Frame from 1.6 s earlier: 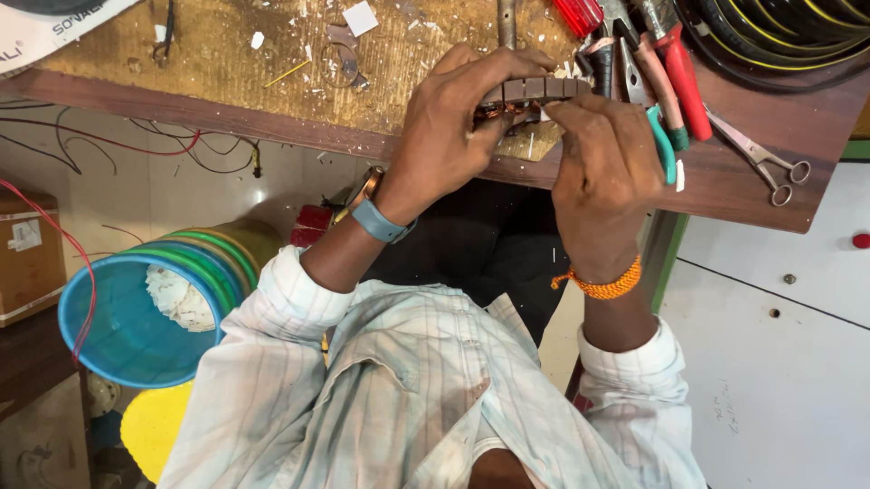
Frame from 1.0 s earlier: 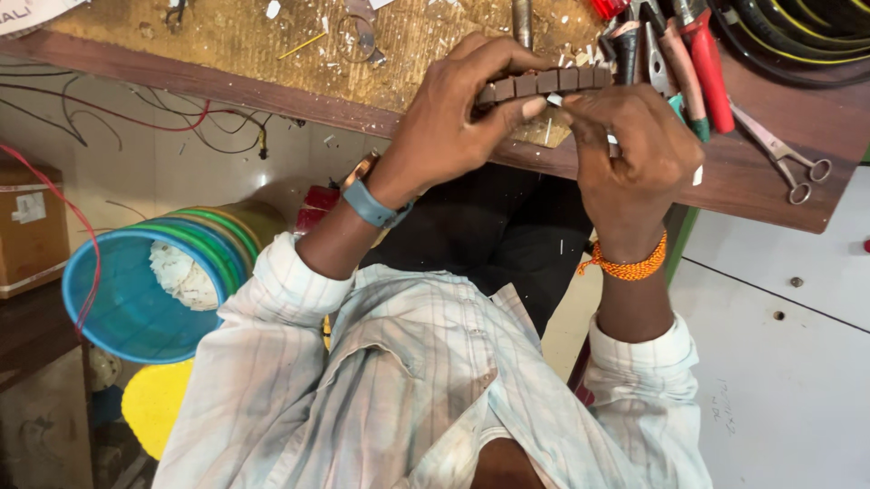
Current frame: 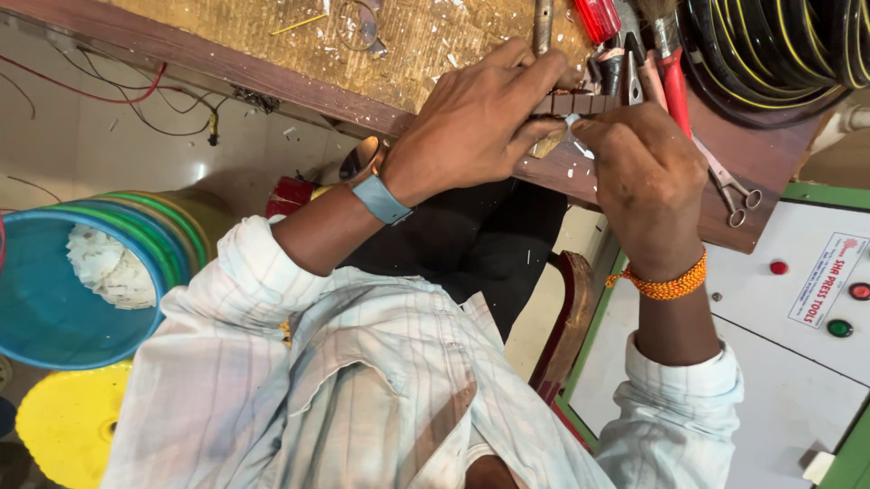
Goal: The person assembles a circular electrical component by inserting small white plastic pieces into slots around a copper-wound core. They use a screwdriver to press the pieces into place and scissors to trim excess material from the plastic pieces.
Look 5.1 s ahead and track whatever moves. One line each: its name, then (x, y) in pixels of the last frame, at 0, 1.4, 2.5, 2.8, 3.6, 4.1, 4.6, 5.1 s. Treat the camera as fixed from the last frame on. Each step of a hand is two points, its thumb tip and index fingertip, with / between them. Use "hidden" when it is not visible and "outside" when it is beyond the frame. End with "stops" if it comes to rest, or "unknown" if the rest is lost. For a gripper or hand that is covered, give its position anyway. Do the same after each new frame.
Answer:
copper-wound stator with shaft: (571, 103) (567, 88) (541, 116) (539, 121) (548, 128) (546, 138) (546, 134) (558, 157)
small folded white plastic insert: (572, 121) (558, 108) (541, 133) (537, 136) (543, 141) (544, 150) (546, 148) hidden
left hand: (557, 130)/(559, 67) (551, 121)/(550, 70) (533, 149)/(543, 79) (532, 148)/(529, 94) (541, 151)/(536, 101) (539, 154)/(532, 110) (545, 175)/(540, 107) (555, 176)/(568, 133)
right hand: (597, 131)/(593, 138) (577, 120)/(572, 107) (540, 136)/(578, 97) (538, 141)/(568, 104) (548, 143)/(571, 107) (545, 149)/(574, 113) (561, 145)/(567, 112) (573, 161)/(598, 104)

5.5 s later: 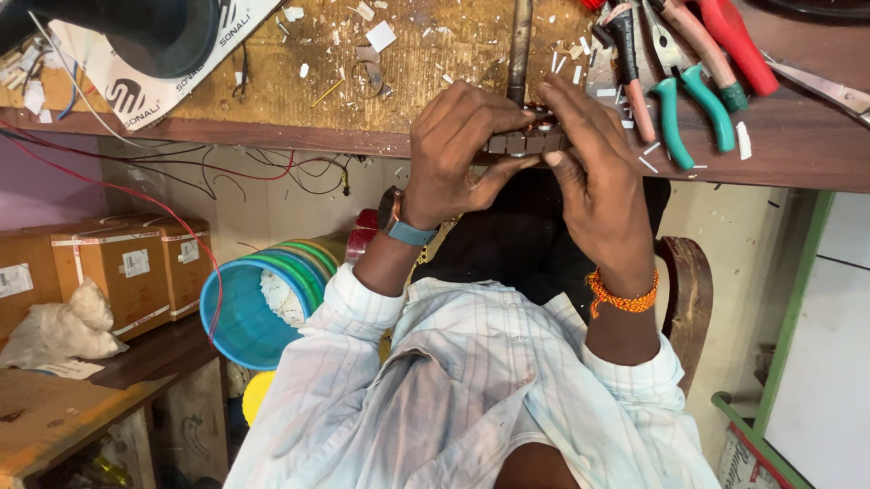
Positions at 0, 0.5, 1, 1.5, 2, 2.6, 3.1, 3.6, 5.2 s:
copper-wound stator with shaft: (523, 141) (516, 136) (513, 105) (503, 114) (506, 105) (512, 122) (509, 115) (510, 133) (500, 81)
left hand: (537, 158)/(521, 118) (530, 151)/(511, 115) (522, 127)/(499, 77) (509, 129)/(488, 95) (510, 119)/(492, 84) (507, 131)/(501, 106) (507, 133)/(511, 88) (503, 140)/(498, 95) (482, 113)/(473, 65)
right hand: (541, 145)/(545, 86) (536, 139)/(540, 75) (528, 114)/(532, 45) (507, 121)/(516, 86) (524, 108)/(529, 59) (527, 128)/(529, 93) (531, 128)/(533, 76) (536, 142)/(528, 94) unknown

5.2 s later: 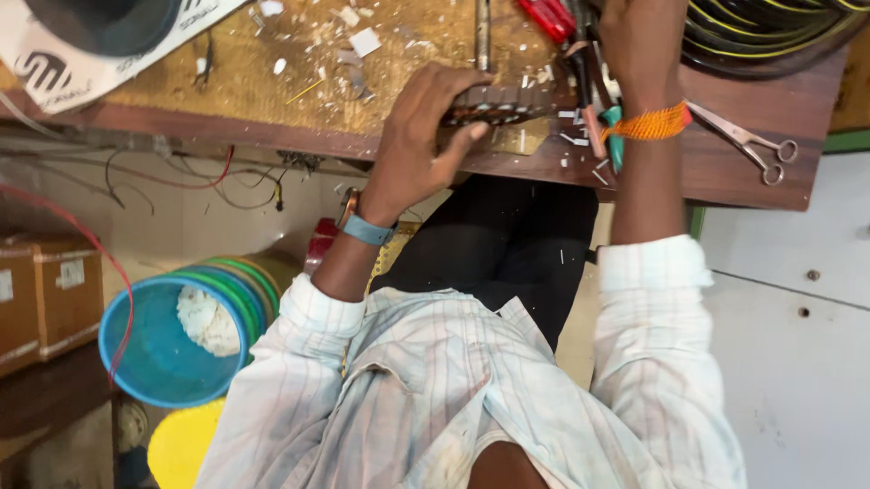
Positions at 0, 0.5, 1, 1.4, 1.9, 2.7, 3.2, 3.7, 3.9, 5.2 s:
copper-wound stator with shaft: (500, 103) (480, 112) (481, 118) (491, 117) (495, 125) (488, 127) (482, 116) (488, 118) (493, 122) (490, 94)
green-handled screwdriver: hidden hidden hidden (648, 124) (587, 153) (551, 151) (542, 143) (555, 145) (558, 151) (527, 142)
left hand: (480, 130)/(478, 86) (472, 131)/(466, 99) (473, 133)/(471, 99) (477, 132)/(480, 101) (491, 141)/(489, 107) (492, 149)/(487, 106) (492, 134)/(483, 96) (492, 137)/(482, 101) (492, 136)/(488, 105) (480, 90)/(486, 43)

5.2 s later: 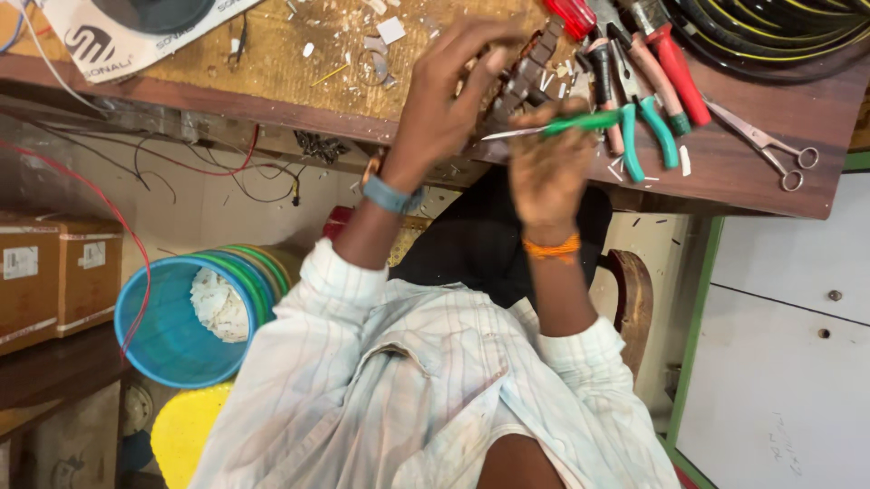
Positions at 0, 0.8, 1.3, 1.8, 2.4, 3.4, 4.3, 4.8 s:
copper-wound stator with shaft: (525, 73) (583, 98) (577, 101) (526, 88) (515, 85) (523, 82) (523, 76) (505, 82)
green-handled screwdriver: (557, 126) (568, 206) (609, 181) (661, 132) (613, 76) (590, 130) (619, 76) (576, 102)
left hand: (515, 69)/(525, 21) (543, 115)/(564, 62) (550, 110)/(580, 72) (512, 103)/(517, 66) (504, 103)/(514, 55) (525, 103)/(534, 56) (521, 98)/(524, 52) (514, 104)/(519, 52)
right hand: (572, 135)/(569, 113) (574, 209)/(567, 197) (614, 192)/(664, 147) (654, 139)/(694, 97) (595, 69)/(641, 33) (572, 136)/(599, 113) (605, 82)/(625, 53) (556, 97)/(566, 89)

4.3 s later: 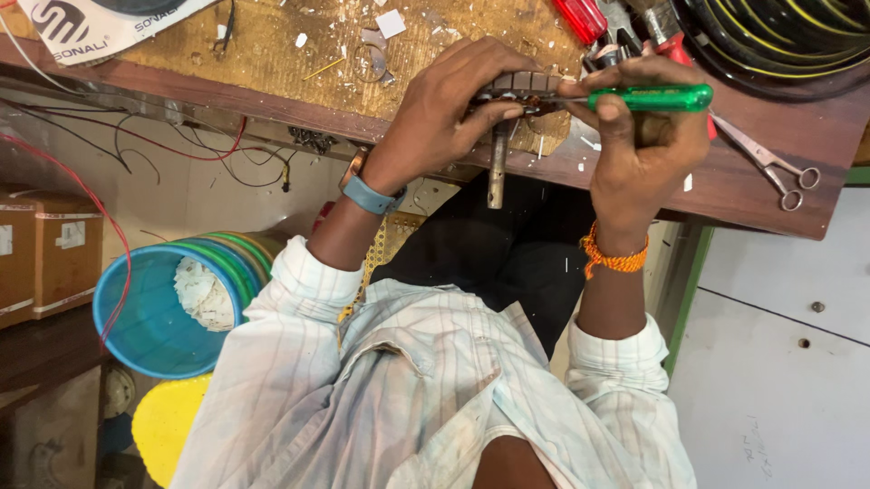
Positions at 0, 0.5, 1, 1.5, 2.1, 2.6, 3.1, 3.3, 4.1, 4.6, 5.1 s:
copper-wound stator with shaft: (523, 90) (504, 94) (520, 64) (534, 73) (547, 75) (487, 64) stops
green-handled screwdriver: (623, 98) (576, 122) hidden hidden hidden hidden hidden hidden hidden hidden hidden
white plastic square: (390, 23) (390, 23) (390, 23) (390, 23) (390, 23) (390, 23) (390, 23) (401, 51) (438, 150) (550, 200) (538, 204)
steel scissors: (759, 155) (759, 155) (759, 155) (759, 155) (759, 155) (759, 155) (759, 155) (759, 155) (638, 226) (582, 258) (537, 233)
left hand: (520, 110)/(525, 64) (513, 116)/(520, 63) (503, 73)/(514, 37) (526, 105)/(529, 48) (503, 94)/(526, 51) (472, 79)/outside (376, 14)/outside (379, 13)/outside (426, 146)/(423, 134) (549, 188)/(551, 182) (542, 194)/(541, 195)
right hand: (607, 104)/(629, 73) (557, 116)/(566, 107) outside (547, 91)/(552, 37) (540, 102)/(543, 46) (525, 89)/(551, 19) (617, 121)/(615, 111) (677, 177)/(672, 170) unknown

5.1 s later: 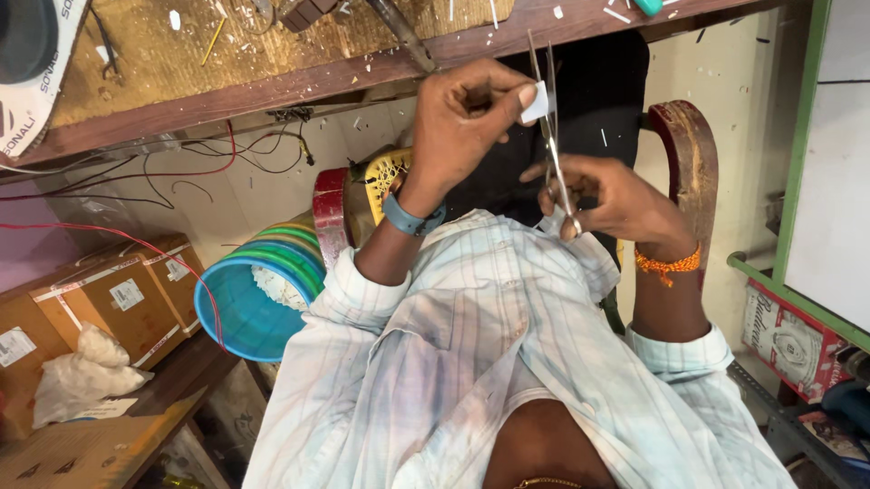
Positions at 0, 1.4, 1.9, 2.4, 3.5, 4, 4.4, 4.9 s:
white plastic square: (534, 103) (569, 86) (569, 120) (530, 89) (512, 87) (557, 92) (576, 119) (542, 91)
steel scissors: (551, 136) (792, 94) (782, 49) (538, 138) (525, 125) (679, 125) (702, 67) (541, 155)
left hand: (529, 91)/(531, 91) (553, 92)/(554, 96) (555, 114)/(556, 98) (521, 74)/(522, 71) (500, 72)/(505, 70) (542, 88)/(542, 90) (563, 120)/(572, 100) (533, 83)/(537, 80)
right hand: (550, 239)/(526, 180) (587, 103)/(625, 70) (587, 114)/(617, 87) (538, 249)/(514, 178) (543, 227)/(537, 198) (576, 148)/(601, 99) (588, 113)/(611, 81) (551, 243)/(533, 187)

